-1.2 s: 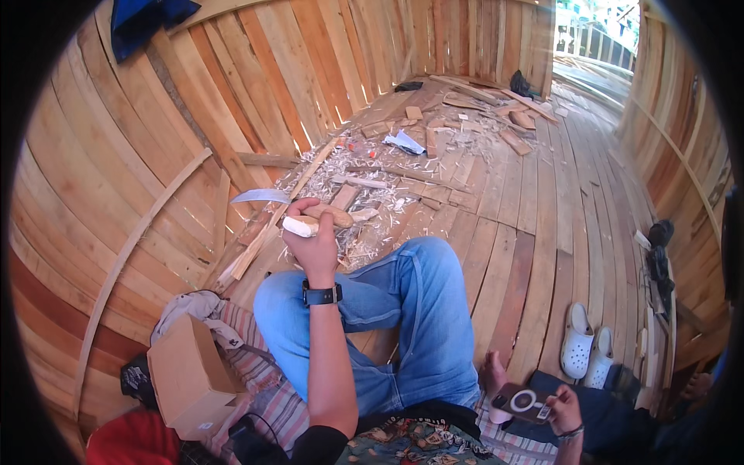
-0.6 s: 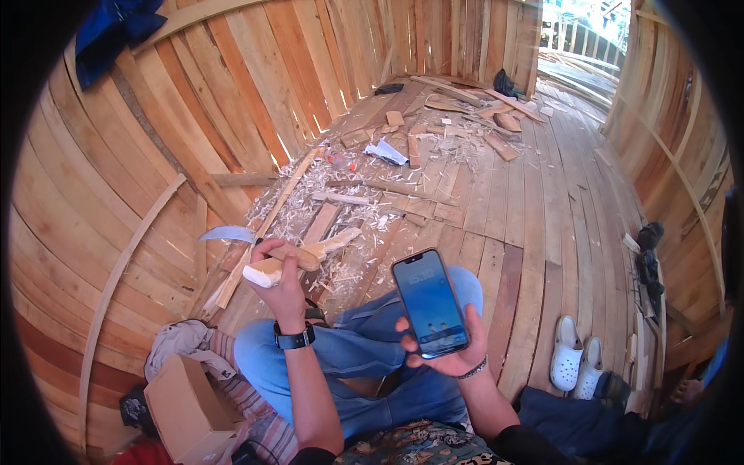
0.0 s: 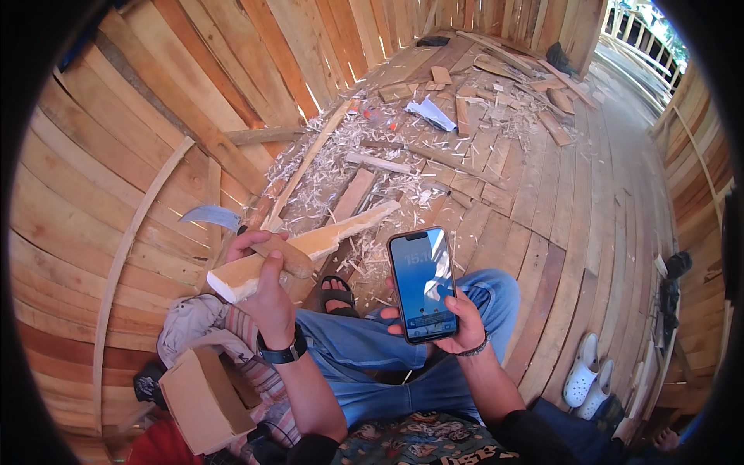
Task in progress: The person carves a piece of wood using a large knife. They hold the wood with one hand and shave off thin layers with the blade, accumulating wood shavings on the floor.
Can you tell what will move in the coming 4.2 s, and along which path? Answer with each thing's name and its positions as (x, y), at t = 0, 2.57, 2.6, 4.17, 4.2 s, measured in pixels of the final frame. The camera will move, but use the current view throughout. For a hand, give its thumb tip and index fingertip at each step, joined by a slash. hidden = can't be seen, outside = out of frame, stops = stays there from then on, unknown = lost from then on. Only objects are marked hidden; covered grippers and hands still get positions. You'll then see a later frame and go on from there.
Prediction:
smartphone: (423, 285) (276, 372) (273, 373) hidden hidden
curved knife with wooden handle: (236, 223) (283, 243) (285, 242) (287, 304) (289, 302)
long carved piece of pale wood: (316, 244) (315, 264) (318, 263) (359, 282) (361, 280)
left hand: (277, 253)/(262, 235) (330, 275)/(315, 262) (333, 273)/(318, 260) (343, 337)/(324, 318) (345, 338)/(324, 317)
right hand: (454, 296)/(406, 273) (281, 381)/(285, 380) (281, 380)/(285, 380) (349, 352)/(342, 322) (349, 351)/(342, 323)

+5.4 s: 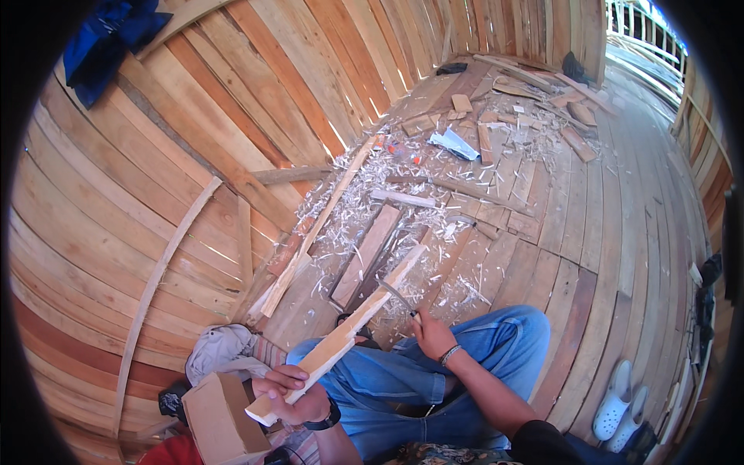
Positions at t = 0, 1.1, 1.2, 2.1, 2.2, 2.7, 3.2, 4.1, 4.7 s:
curved knife with wooden handle: (407, 305) (385, 305) (384, 301) (381, 315) (376, 321) (380, 310) (426, 281) (480, 245) (484, 248)
long carved piece of pale wood: (345, 332) (330, 319) (328, 317) (331, 291) (331, 287) (334, 284) (334, 283) (380, 278) (381, 281)
left hand: (269, 392)/(279, 389) (223, 366)/(240, 370) (224, 364)/(239, 368) (235, 340)/(229, 330) (234, 335)/(226, 324) (228, 326)/(224, 321) (216, 310)/(234, 319) (226, 305)/(240, 308) (230, 314)/(238, 316)
right hand: (411, 323)/(418, 321) (395, 314)/(403, 316) (396, 310)/(402, 314) (392, 326)/(393, 325) (387, 333)/(388, 330) (393, 322)/(391, 329) (429, 294)/(417, 303) (450, 269)/(458, 266) (460, 265)/(461, 261)

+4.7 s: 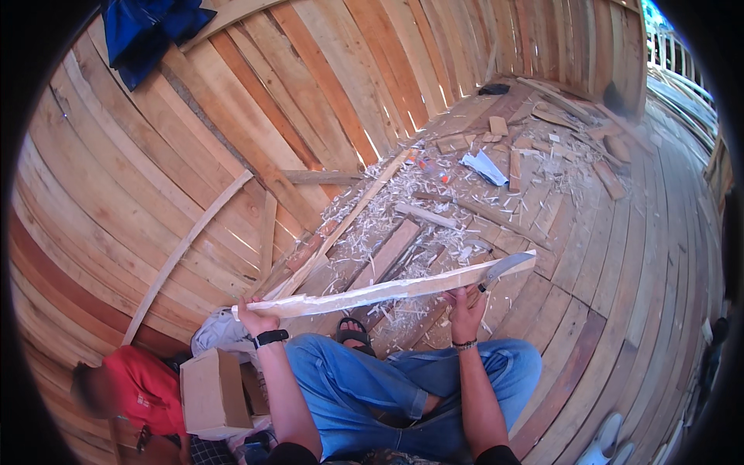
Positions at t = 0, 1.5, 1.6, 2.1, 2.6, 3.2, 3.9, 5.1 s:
curved knife with wooden handle: (489, 276) (407, 321) (405, 321) (411, 321) (408, 319) (395, 325) (411, 314) (408, 313)
long carved piece of pale wood: (384, 292) (347, 323) (346, 328) (349, 333) (365, 332) (364, 329) (369, 329) (371, 322)
left hand: (239, 297)/(246, 300) (266, 379)/(287, 356) (268, 384)/(287, 362) (268, 397)/(288, 380) (282, 406)/(300, 382) (278, 405)/(294, 381) (284, 410)/(298, 384) (281, 402)/(298, 378)
right hand: (462, 288)/(464, 284) (412, 332)/(417, 332) (409, 332)/(415, 334) (410, 334)/(420, 337) (411, 332)/(424, 334) (406, 334)/(419, 336) (413, 328)/(426, 331) (408, 328)/(420, 330)

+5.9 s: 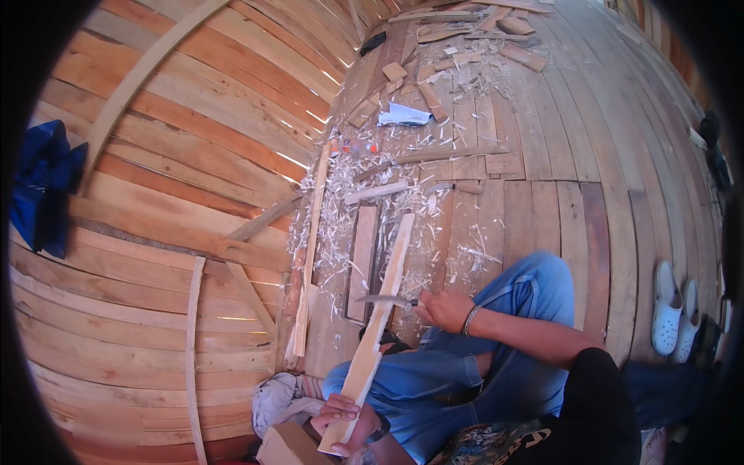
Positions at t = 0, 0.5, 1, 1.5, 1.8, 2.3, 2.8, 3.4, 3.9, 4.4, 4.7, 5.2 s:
curved knife with wooden handle: (405, 301) (403, 300) (396, 308) (392, 312) (394, 309) (395, 307) (396, 304) (416, 280) (404, 294) (402, 297) (393, 308) (393, 314)
left hand: (332, 447)/(337, 418) (333, 451)/(338, 422) (309, 441)/(320, 414) (309, 442)/(320, 415) (309, 442)/(320, 415) (297, 432)/(313, 417) (295, 428)/(312, 417) (292, 429)/(311, 417) (298, 433)/(314, 417) stops

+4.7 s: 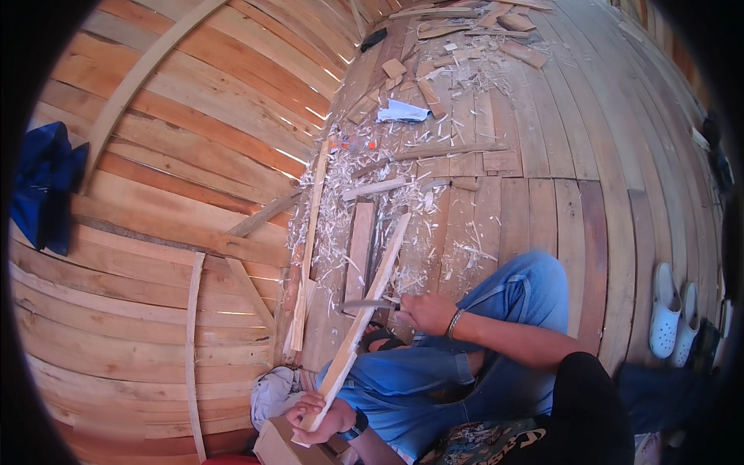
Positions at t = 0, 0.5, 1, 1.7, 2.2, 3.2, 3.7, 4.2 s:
curved knife with wooden handle: (388, 305) (387, 311) (387, 313) (391, 308) (390, 312) (409, 311) (417, 301) (421, 297)
long carved piece of pale wood: (358, 327) (358, 327) (356, 329) (356, 331) (356, 334) (339, 353) (324, 370) (314, 377)
left hand: (291, 430)/(303, 412) (294, 428)/(306, 410) (291, 431)/(305, 413) (289, 432)/(302, 417) (299, 435)/(309, 417) (324, 435)/(326, 416) (334, 438)/(337, 419) (322, 440)/(329, 420)
right hand: (403, 306)/(417, 299) (402, 312)/(414, 302) (401, 312)/(415, 302) (401, 317)/(413, 305) (404, 311)/(416, 303) (418, 309)/(430, 299) (427, 308)/(438, 298) (429, 305)/(440, 295)

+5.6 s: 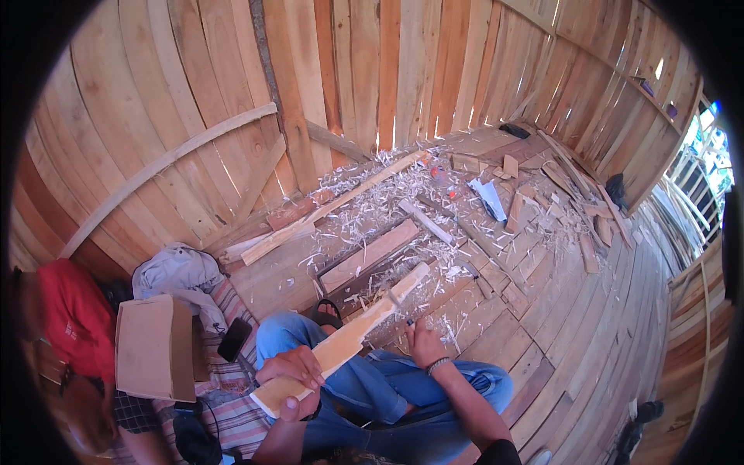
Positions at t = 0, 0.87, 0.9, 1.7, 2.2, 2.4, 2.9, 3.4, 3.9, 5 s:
curved knife with wooden handle: (406, 315) (420, 304) (424, 304) (397, 312) (404, 309) (400, 305) (397, 303) (403, 293) (415, 291) (402, 290)
long carved piece of pale wood: (351, 335) (356, 332) (357, 332) (351, 328) (361, 322) (362, 320) (369, 317) (368, 311) (362, 303) (353, 304)
left hand: (297, 401)/(305, 381) (302, 403)/(308, 380) (302, 403)/(308, 380) (273, 393)/(282, 375) (270, 385)/(278, 366) (268, 387)/(277, 367) (257, 387)/(270, 367) (240, 375)/(262, 354) (216, 346)/(242, 336) (207, 335)/(231, 335)
right hand: (411, 327)/(421, 324) (422, 316)/(432, 314) (418, 323)/(427, 320) (411, 319)/(422, 318) (416, 314)/(425, 313) (412, 314)/(421, 314) (412, 313)/(420, 314) (418, 303)/(425, 303) (416, 303)/(423, 305) (405, 302)/(412, 304)

